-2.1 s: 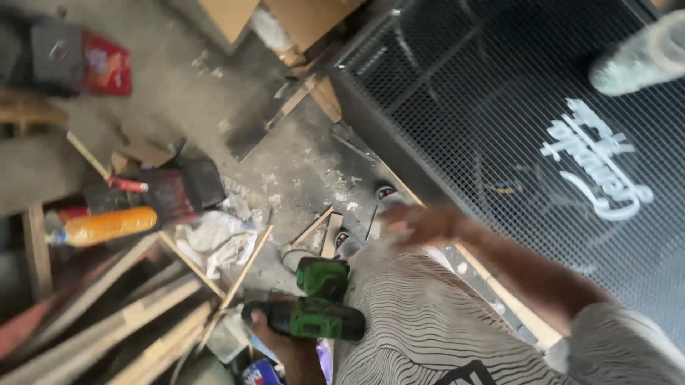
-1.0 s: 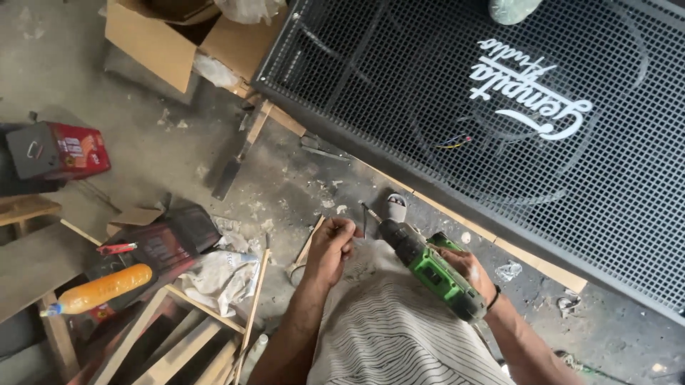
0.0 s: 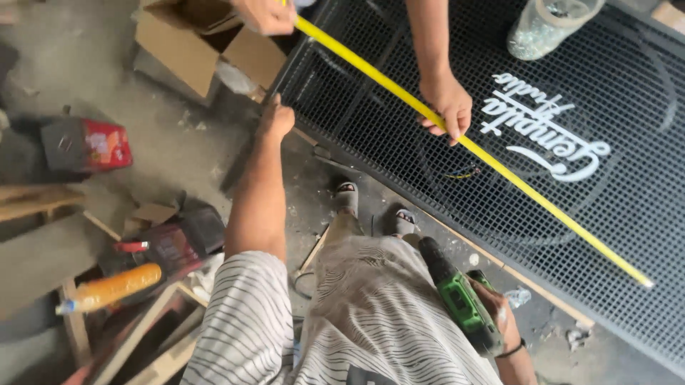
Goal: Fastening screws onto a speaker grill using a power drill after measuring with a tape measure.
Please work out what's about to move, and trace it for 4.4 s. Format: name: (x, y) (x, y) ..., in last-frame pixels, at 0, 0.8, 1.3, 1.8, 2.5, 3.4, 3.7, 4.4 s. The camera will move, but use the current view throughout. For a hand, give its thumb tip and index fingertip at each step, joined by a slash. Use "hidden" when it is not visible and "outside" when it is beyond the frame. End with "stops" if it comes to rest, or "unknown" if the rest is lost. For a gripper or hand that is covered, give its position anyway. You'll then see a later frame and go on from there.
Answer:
green and black cordless drill: (460, 299) (439, 299) (444, 292) (444, 287) (446, 287) (414, 253) (380, 244) (361, 229)
left hand: (284, 110)/(278, 101) (281, 115)/(274, 95) (279, 114)/(273, 94) (279, 115)/(273, 94) (319, 70)/(320, 45) (335, 40)/(344, 46) (286, 32)/(298, 37) (274, 90)/(272, 94)
right hand: (456, 309)/(463, 280) (435, 312)/(443, 284) (437, 302)/(443, 274) (438, 299)/(441, 274) (440, 306)/(447, 273) (408, 260)/(420, 237) (377, 250)/(390, 229) (354, 238)/(370, 218)

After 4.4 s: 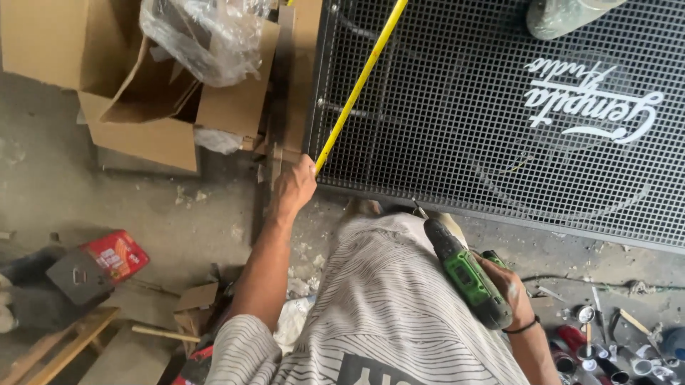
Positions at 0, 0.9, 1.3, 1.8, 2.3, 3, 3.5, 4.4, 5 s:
green and black cordless drill: (468, 275) (465, 276) (495, 256) (520, 219) (510, 223) (518, 222) (519, 220) (604, 4) (632, 74)
clear plastic jar of screws: (567, 15) (567, 15) (567, 15) (567, 15) (567, 15) (567, 15) (567, 15) outside (599, 50)
yellow tape measure: (362, 81) (362, 81) (362, 81) (362, 81) (362, 81) (362, 81) (362, 81) (362, 81) outside
small silver screw: hidden hidden hidden (459, 125) (449, 128) (451, 131) (454, 129) outside (526, 12)
left hand: (311, 168)/(309, 172) (386, 62)/(383, 70) (414, 110)/(419, 113) (450, 109)/(455, 114) (445, 114)/(447, 121) (450, 120)/(449, 129) (451, 117)/(449, 131) (365, 42)/(371, 43) outside
right hand: (466, 287)/(470, 260) (460, 288)/(474, 258) (494, 267)/(497, 241) (511, 241)/(512, 212) (495, 236)/(504, 220) (505, 236)/(509, 215) (509, 241)/(510, 208) (590, 37)/outside (682, 84)/(602, 73)

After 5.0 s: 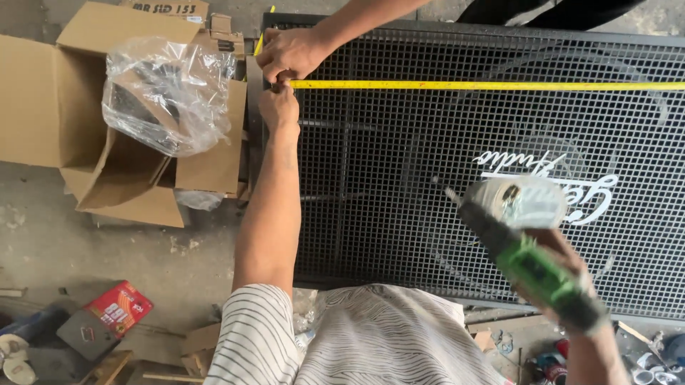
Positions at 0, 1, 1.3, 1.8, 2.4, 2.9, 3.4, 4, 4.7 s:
green and black cordless drill: (532, 268) (455, 321) (452, 324) (449, 324) (451, 331) (465, 331) (466, 336) (465, 347) (465, 360)
clear plastic jar of screws: (518, 202) (453, 271) stops
yellow tape measure: (482, 86) (468, 81) (472, 81) (480, 62) (489, 57) (481, 56) (501, 50) stops
small silver screw: (437, 181) (386, 248) (384, 253) (388, 261) (387, 267) (391, 265) (390, 267) (388, 274) (390, 278)
left hand: (286, 78)/(294, 92) (258, 74)/(271, 81) (272, 75)/(279, 76) (281, 39)/(282, 44) (280, 32)/(278, 30) (278, 31)/(270, 26) (278, 103)/(287, 105) (350, 231)/(358, 229) (383, 264)/(389, 270)
right hand: (567, 309)/(512, 248) (451, 322)/(442, 308) (452, 327)/(443, 314) (450, 336)/(446, 313) (452, 336)/(444, 316) (462, 340)/(451, 316) (461, 341)/(454, 328) (457, 356)/(448, 338) (452, 366)/(450, 355)

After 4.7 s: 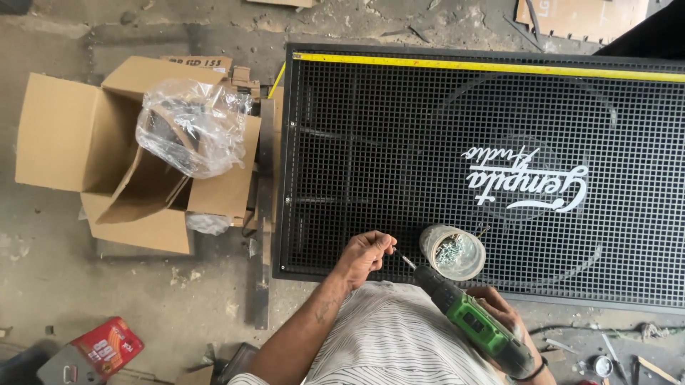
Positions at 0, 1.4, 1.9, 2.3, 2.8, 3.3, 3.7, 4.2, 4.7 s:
green and black cordless drill: (472, 319) outside outside outside (59, 332) (80, 131) (109, 15) outside outside
yellow tape measure: (488, 67) (488, 67) (488, 67) (488, 67) (488, 67) (455, 68) (439, 94) (428, 106) (418, 118)
small silver screw: (396, 249) (279, 357) (201, 344) (4, 351) outside outside outside outside outside
left hand: (390, 238)/(395, 244) (317, 338)/(320, 357) (239, 336)/(248, 354) (61, 336)/(64, 355) outside/(0, 296) (25, 64)/(17, 79) outside outside outside
right hand: (460, 325)/(458, 317) outside outside (141, 381)/(130, 368) (195, 180)/(203, 186) (359, 66)/(361, 50) (366, 68)/(367, 71) (360, 63)/(370, 76) (340, 80)/(346, 90)

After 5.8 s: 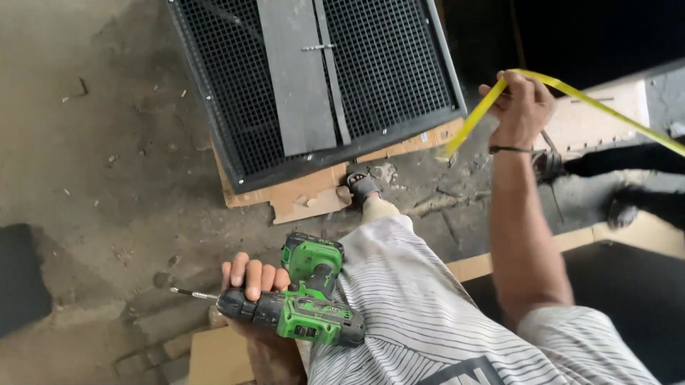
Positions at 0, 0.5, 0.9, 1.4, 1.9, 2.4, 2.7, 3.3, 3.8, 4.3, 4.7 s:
green and black cordless drill: (303, 306) (311, 271) (314, 271) (323, 266) (327, 259) (321, 269) (325, 263) (315, 252) (280, 287) outside outside
yellow tape measure: (557, 83) outside (501, 12) (444, 72) (435, 78) (428, 78) (427, 75) (428, 64) (408, 10) stops
small silver screw: (174, 290) (178, 274) (187, 275) (196, 270) (200, 257) (188, 267) (192, 259) (194, 224) (227, 186) outside outside
left hand: (225, 267)/(236, 287) (225, 248)/(240, 260) (230, 251)/(246, 262) (240, 249)/(255, 258) (238, 240)/(258, 245) (235, 246)/(250, 256) (242, 242)/(255, 251) (241, 213)/(251, 227) (267, 205)/(264, 229) outside outside
right hand: (512, 86)/(505, 77) (503, 18)/(507, 9) (440, 26)/(444, 19) (435, 44)/(441, 39) (432, 50)/(435, 48) (431, 52)/(431, 52) (431, 51)/(430, 50) (434, 55)/(436, 46) (318, 301)/(320, 261) outside outside

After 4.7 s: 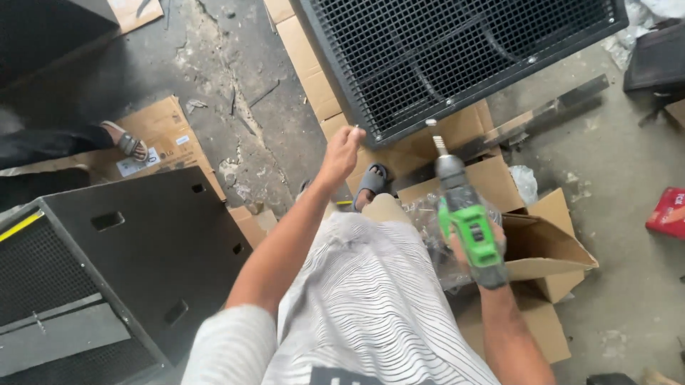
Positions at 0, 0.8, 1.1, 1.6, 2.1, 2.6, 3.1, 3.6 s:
green and black cordless drill: (469, 225) (549, 146) (607, 87) (589, 90) (573, 112) (574, 65) (543, 71) (545, 79)
small silver screw: (431, 124) (483, 62) (502, 36) (483, 35) (473, 53) (452, 56) (437, 50) (435, 67)
left hand: (357, 126)/(364, 131) (372, 140)/(378, 126) (377, 136)/(375, 122) (318, 39)/(313, 5) (366, 39)/(373, 45) (453, 91)/(456, 88) (446, 56)/(456, 59) (444, 51)/(460, 47)
right hand: (445, 224)/(449, 226) (525, 164)/(524, 158) (583, 106)/(594, 101) (565, 108)/(567, 100) (551, 130)/(554, 119) (568, 63)/(564, 64) (524, 89)/(535, 73) (483, 78)/(489, 72)

